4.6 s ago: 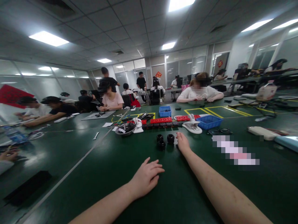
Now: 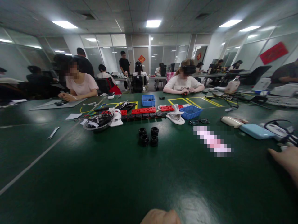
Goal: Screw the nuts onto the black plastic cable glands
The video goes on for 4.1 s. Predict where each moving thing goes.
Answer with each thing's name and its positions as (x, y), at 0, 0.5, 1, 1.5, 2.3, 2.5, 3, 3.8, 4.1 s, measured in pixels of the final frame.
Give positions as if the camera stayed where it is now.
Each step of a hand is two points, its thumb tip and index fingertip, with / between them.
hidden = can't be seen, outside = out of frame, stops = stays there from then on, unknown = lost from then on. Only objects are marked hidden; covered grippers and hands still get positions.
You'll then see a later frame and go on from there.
white earbud charging case: hidden hidden (187, 183) (190, 180) (198, 201) (199, 202) (193, 194) (192, 192) (193, 190)
white earbud: hidden (180, 216) (177, 170) (173, 167) (188, 176) (191, 167) (196, 185) hidden hidden

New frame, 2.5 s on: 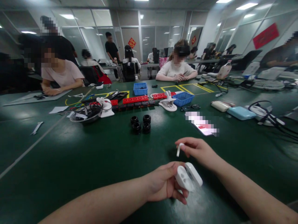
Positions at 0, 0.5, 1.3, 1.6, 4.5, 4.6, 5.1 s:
white earbud charging case: (187, 177) (183, 172) (182, 170) (183, 169) (231, 124) stops
white earbud: (180, 148) (182, 163) hidden hidden hidden hidden hidden
beige power bank with orange cable: (220, 106) (220, 106) (220, 106) (220, 106) hidden hidden (272, 144)
left hand: (177, 163)/(187, 168) (174, 158)/(184, 166) (174, 155)/(185, 166) (173, 155)/(184, 165) (194, 196)/(200, 193) (193, 198)/(201, 194) (193, 206)/(201, 200)
right hand: (181, 147)/(177, 145) (186, 163)/(180, 161) (184, 161)/(175, 158) (188, 164)/(182, 136) unknown

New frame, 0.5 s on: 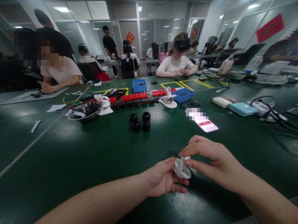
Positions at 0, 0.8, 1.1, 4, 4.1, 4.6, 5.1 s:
white earbud charging case: (183, 168) (182, 167) (183, 165) (232, 120) stops
beige power bank with orange cable: (221, 102) (221, 102) (221, 102) hidden hidden (276, 141) (288, 143)
left hand: (174, 156)/(184, 163) (174, 153)/(185, 164) (173, 153)/(184, 162) (194, 194)/(201, 190) (194, 196)/(201, 192) (193, 204)/(201, 197) (193, 204)/(201, 197)
right hand: (187, 162)/(181, 159) (185, 159)/(175, 156) (188, 162)/(182, 134) unknown

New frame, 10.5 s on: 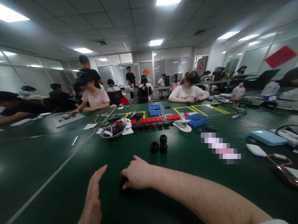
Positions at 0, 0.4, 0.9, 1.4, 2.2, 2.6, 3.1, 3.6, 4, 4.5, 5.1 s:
black plastic cable gland: (124, 182) (162, 199) (161, 190) stops
left hand: (99, 193)/(105, 168) outside/(151, 181) (162, 198)/(160, 173) outside (270, 167)/(262, 162) (269, 169)/(260, 163) (270, 170)/(261, 164) (267, 155)/(265, 163) (266, 156)/(265, 164) (274, 161)/(270, 163) (266, 162)/(269, 169)
right hand: (123, 190)/(123, 178) (164, 213)/(158, 194) (240, 148)/(237, 146) (279, 152)/(278, 154) (277, 162)/(276, 165) (272, 158)/(266, 157) (268, 160)/(264, 160) (270, 158)/(260, 158) (270, 154)/(262, 154) (267, 155)/(270, 160) (247, 149)/(252, 147)

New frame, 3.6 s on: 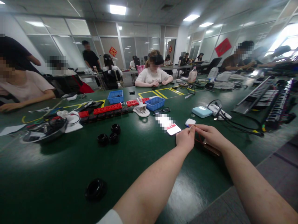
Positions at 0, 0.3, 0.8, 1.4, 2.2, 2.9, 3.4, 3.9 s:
white earbud charging case: (190, 122) (190, 122) (190, 122) (190, 124) (195, 123) (201, 122) (202, 122) hidden
right hand: (194, 128)/(190, 129) (194, 125)/(192, 126) (194, 127)/(196, 130) (186, 124)/(189, 121) unknown

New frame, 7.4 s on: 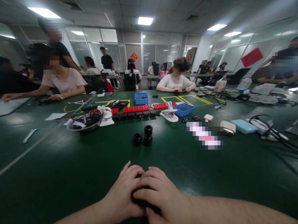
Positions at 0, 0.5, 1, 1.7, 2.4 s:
left hand: (144, 209)/(151, 185) (142, 202)/(145, 192) (149, 215)/(147, 186) (146, 219)/(150, 186) (149, 218)/(151, 189)
right hand: (145, 213)/(133, 200) outside outside/(136, 187) outside/(138, 218) outside/(140, 189)

